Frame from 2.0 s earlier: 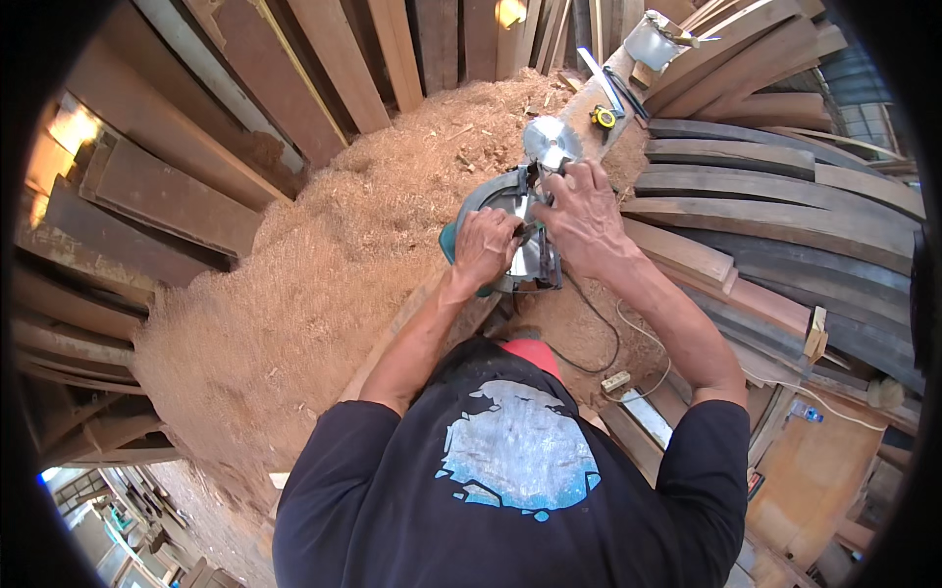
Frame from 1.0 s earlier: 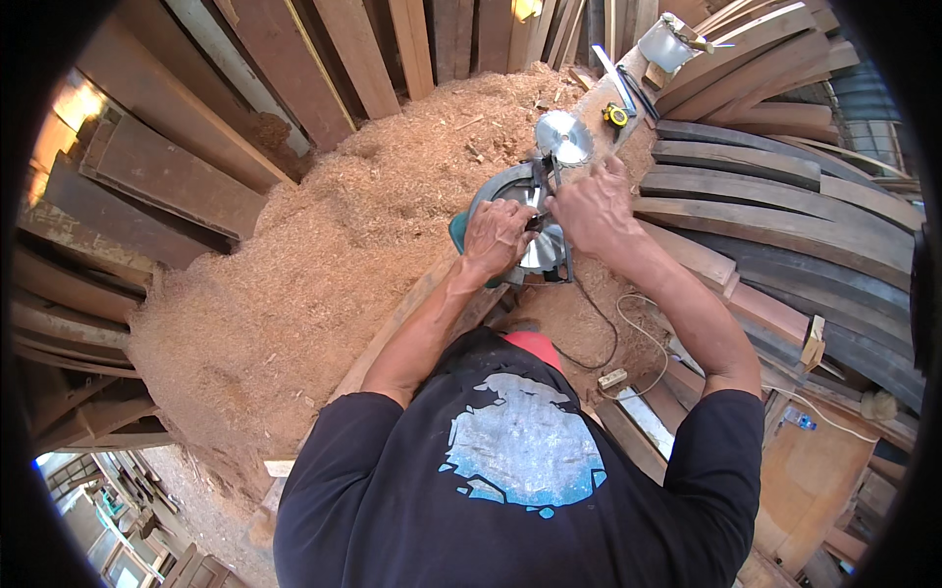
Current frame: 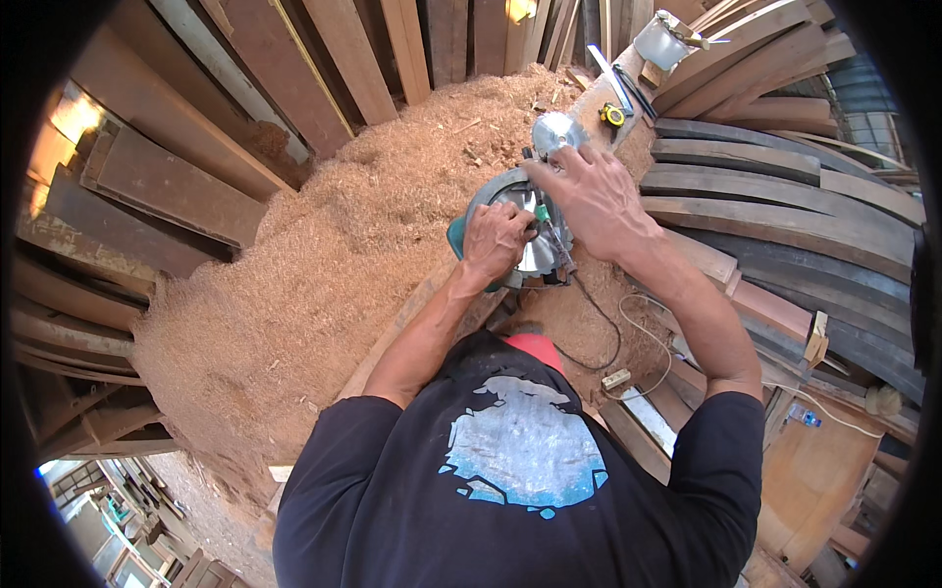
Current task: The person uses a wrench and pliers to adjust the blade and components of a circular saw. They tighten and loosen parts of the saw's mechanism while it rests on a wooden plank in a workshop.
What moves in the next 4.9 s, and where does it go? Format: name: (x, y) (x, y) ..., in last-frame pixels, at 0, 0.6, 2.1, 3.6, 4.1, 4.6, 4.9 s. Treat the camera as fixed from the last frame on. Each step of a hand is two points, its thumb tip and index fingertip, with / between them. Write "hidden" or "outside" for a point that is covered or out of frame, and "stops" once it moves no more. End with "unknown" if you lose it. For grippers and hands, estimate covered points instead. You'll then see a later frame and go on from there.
T-shaped socket wrench with green band: (543, 215) (556, 215) (555, 218) (538, 220) (540, 210) (521, 222) (527, 209)
right hand: (556, 207)/(549, 186) (557, 212)/(570, 220) (558, 205)/(574, 205) (550, 217)/(540, 200) (552, 204)/(554, 187) (537, 219)/(539, 213) (537, 202)/(531, 188)

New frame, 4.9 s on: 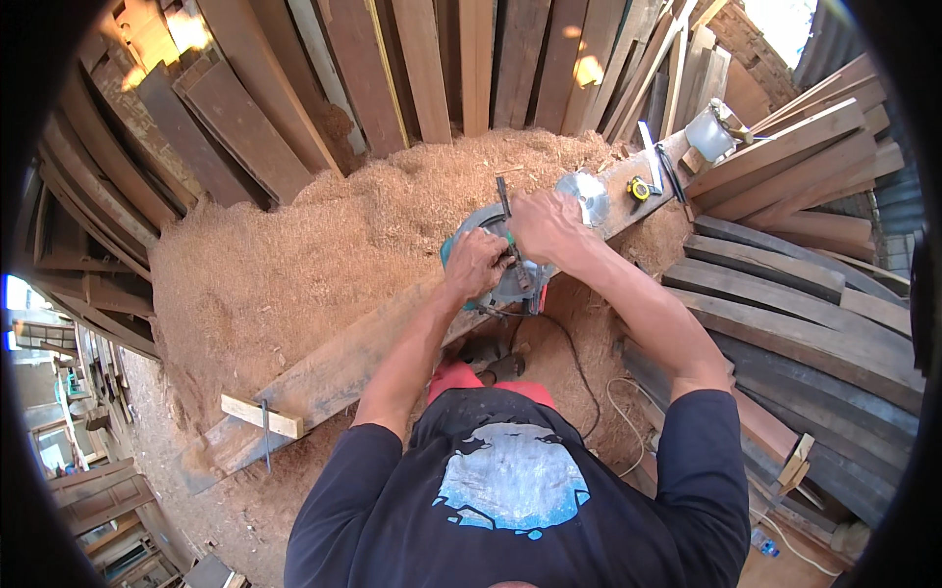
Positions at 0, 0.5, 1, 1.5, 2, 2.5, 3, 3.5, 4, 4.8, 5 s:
left hand: (510, 261)/(505, 252) (510, 262)/(508, 246) (510, 263)/(510, 249) (508, 264)/(503, 254) (512, 262)/(505, 256) (505, 261)/(499, 254) (501, 260)/(500, 244) (487, 262)/(495, 248) (485, 263)/(493, 249) (490, 267)/(500, 250) (493, 271)/(505, 250)
right hand: (520, 230)/(520, 219) (521, 242)/(533, 241) (533, 245)/(508, 231) (522, 255)/(522, 250) (527, 247)/(528, 241) (522, 244)/(524, 237) (559, 202)/(562, 200) (527, 270)/(526, 276) (530, 269)/(528, 278) (560, 245)/(555, 230) (555, 247)/(551, 237)

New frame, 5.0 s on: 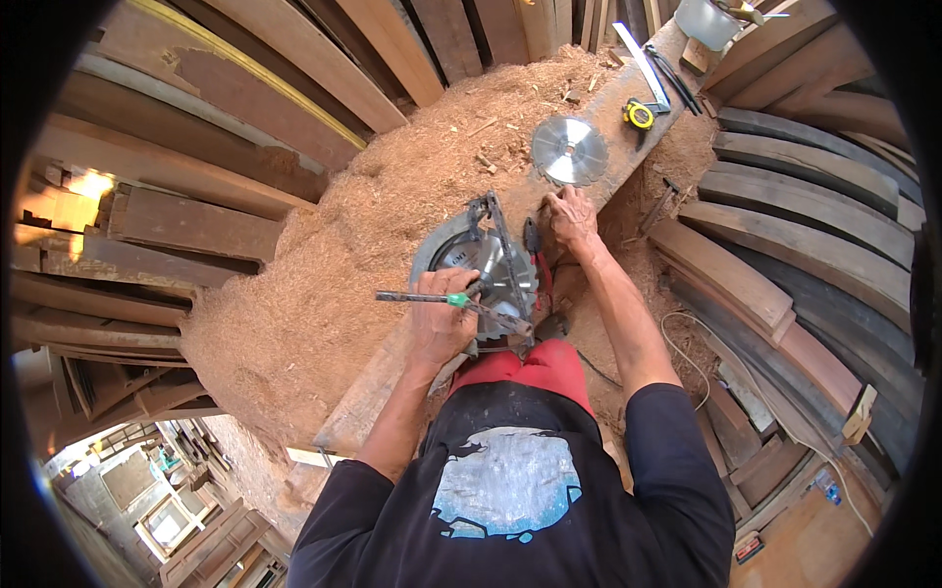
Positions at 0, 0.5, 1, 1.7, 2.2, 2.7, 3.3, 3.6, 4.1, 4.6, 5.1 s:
left hand: (473, 297)/(476, 274) (447, 284)/(447, 252) (450, 255)/(440, 229) (453, 263)/(435, 238) (450, 253)/(427, 226) (460, 256)/(439, 224) (475, 231)/(485, 191) (466, 227)/(482, 184) (462, 218)/(469, 207) (464, 229)/(467, 218) (470, 238)/(480, 224)
right hand: (556, 214)/(548, 202) (574, 232)/(576, 230) (539, 276)/(537, 288) (527, 232)/(544, 243) (532, 242)/(546, 243) (513, 225)/(521, 219) (505, 224)/(499, 215) (488, 220)/(488, 204) (512, 226)/(517, 216) (512, 237)/(518, 227) (514, 246)/(521, 235)

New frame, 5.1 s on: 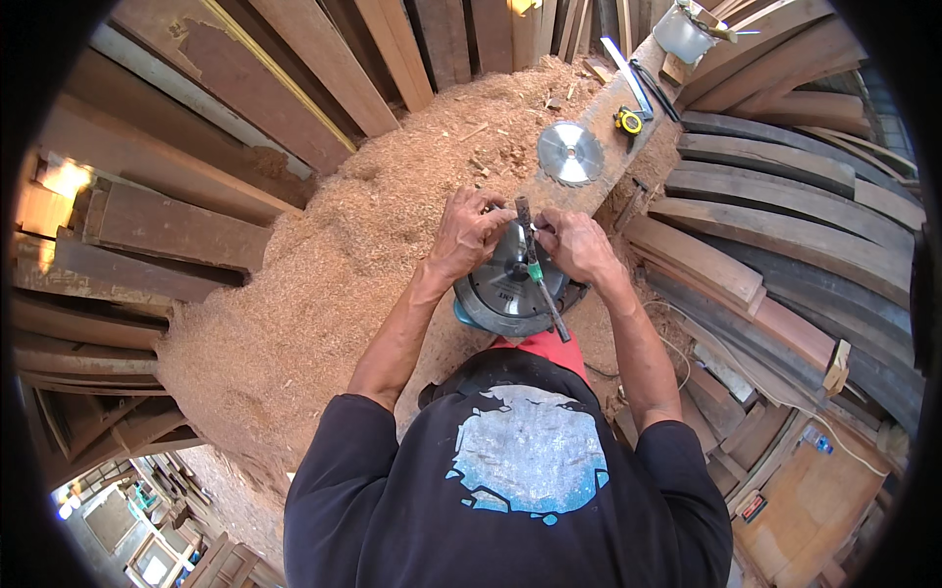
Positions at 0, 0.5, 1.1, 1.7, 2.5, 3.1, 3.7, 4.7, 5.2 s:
T-shaped socket wrench with green band: (536, 272) (536, 272) (543, 266) (537, 271) (536, 256) (529, 245) (538, 252) (541, 250) (536, 276)
left hand: (498, 232)/(511, 218) (504, 230)/(510, 216) (502, 230)/(508, 218) (508, 224)/(512, 221) (498, 228)/(503, 220) (485, 219)/(489, 212) (501, 222)/(498, 220) (515, 219)/(511, 218) (522, 219)/(517, 217)
right hand: (542, 237)/(545, 228) (547, 247)/(550, 236) (524, 244)/(549, 247) (532, 242)/(557, 255) (526, 245)/(544, 243) (520, 245)/(520, 238) (537, 242)/(542, 236) (541, 249)/(563, 253) (617, 297)/(618, 295)

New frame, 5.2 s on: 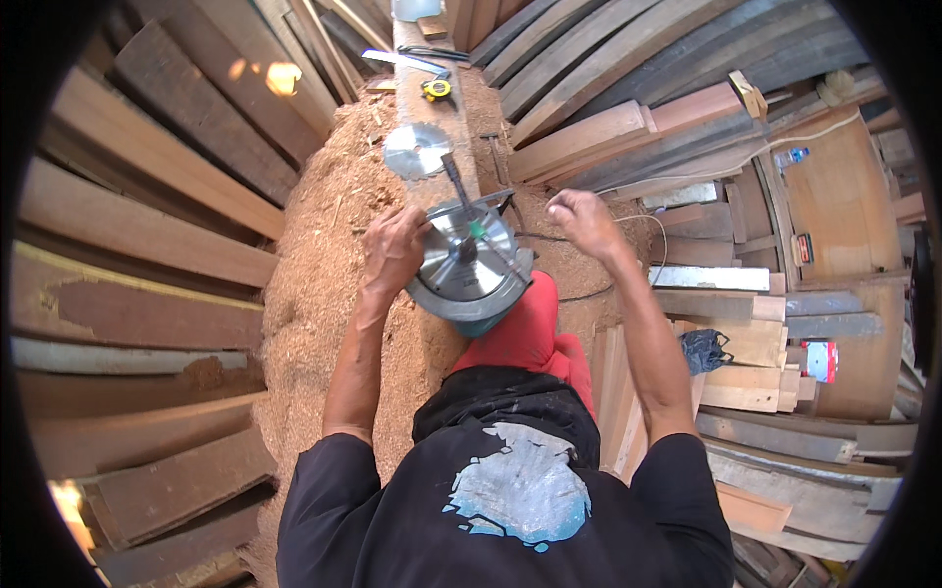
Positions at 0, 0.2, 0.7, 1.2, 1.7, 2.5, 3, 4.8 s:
teal and grey circular saw: (468, 260) (465, 265) (457, 267) (455, 274) stops
red-handled pliers: hidden (510, 243) (510, 243) (474, 236) (596, 296) (563, 316) (562, 311) (563, 320)
right hand: (552, 207)/(551, 208) (543, 234)/(537, 234) (531, 231)/(530, 225) (496, 261)/(494, 256) (581, 343)/(565, 328) (574, 346)/(568, 324) (572, 338)/(565, 315) (568, 349)/(562, 328)

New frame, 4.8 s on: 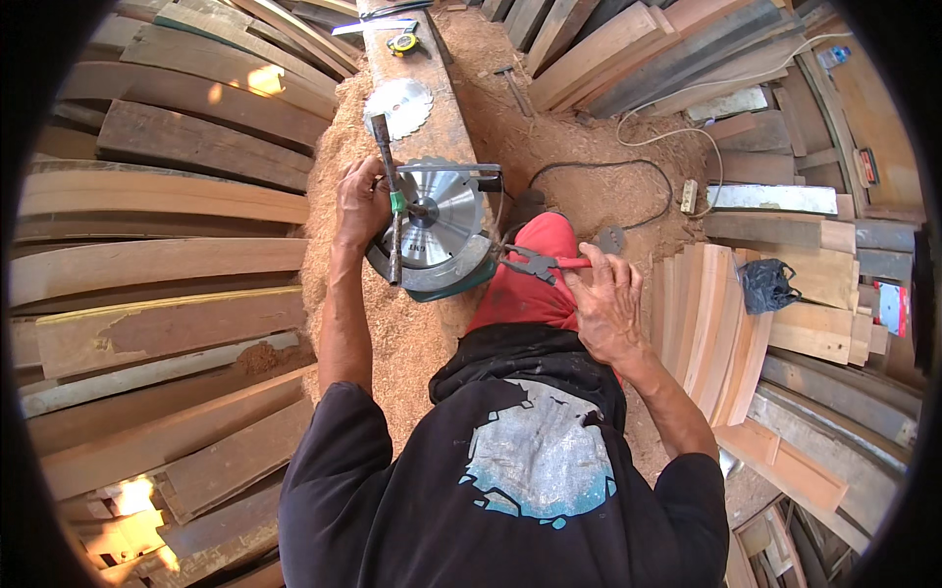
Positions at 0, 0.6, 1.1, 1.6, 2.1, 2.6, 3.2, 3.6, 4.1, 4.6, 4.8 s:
red-handled pliers: (546, 266) (541, 264) (536, 280) (545, 276) (539, 270) (534, 283) (546, 275) (539, 273) (536, 275) (537, 283) (536, 284)
right hand: (576, 294)/(568, 271) (571, 288)/(566, 269) (567, 313)/(559, 308) (569, 310)/(566, 283) (567, 299)/(560, 272) (568, 317)/(563, 305) (573, 309)/(567, 280) (569, 314)/(561, 284) (572, 310)/(570, 303) (574, 324)/(564, 314) (571, 327)/(560, 319)

